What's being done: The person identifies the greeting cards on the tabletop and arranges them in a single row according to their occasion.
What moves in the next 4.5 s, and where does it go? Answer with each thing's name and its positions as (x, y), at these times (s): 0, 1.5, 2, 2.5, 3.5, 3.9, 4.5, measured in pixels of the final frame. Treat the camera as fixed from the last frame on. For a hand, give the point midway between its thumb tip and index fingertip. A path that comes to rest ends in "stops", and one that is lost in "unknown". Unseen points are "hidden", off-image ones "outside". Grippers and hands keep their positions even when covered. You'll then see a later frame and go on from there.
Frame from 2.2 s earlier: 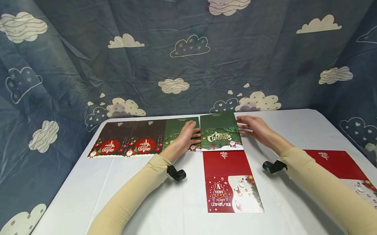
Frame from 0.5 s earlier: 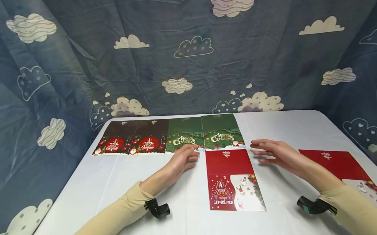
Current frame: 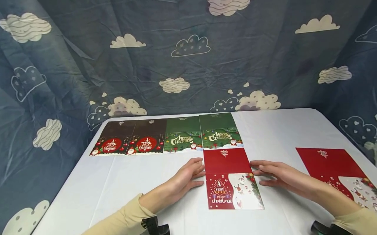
red and white Christmas card: (231, 176) (237, 171) (242, 157) (251, 144) (262, 128) (260, 125) (258, 126)
left hand: (207, 161) (215, 160) (222, 146) (232, 132) (241, 115) (238, 111) (234, 113)
right hand: (259, 164) (267, 158) (272, 146) (281, 133) (288, 115) (284, 111) (280, 114)

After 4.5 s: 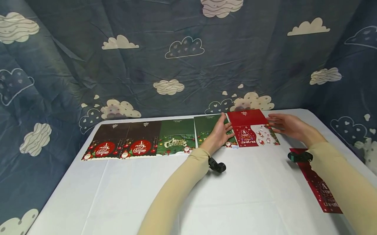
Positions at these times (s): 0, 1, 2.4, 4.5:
red and white Christmas card: (316, 181) (316, 181) (316, 181) (324, 154)
left hand: (229, 114) (233, 115) (297, 158) (284, 137)

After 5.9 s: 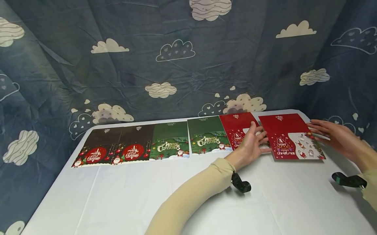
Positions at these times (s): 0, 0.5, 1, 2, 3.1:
red and white Christmas card: (290, 135) (288, 130) (285, 128) (280, 126) (279, 126)
left hand: (263, 123) (262, 120) (259, 118) (258, 118) unknown
right hand: (315, 120) (311, 114) (308, 113) (301, 112) unknown

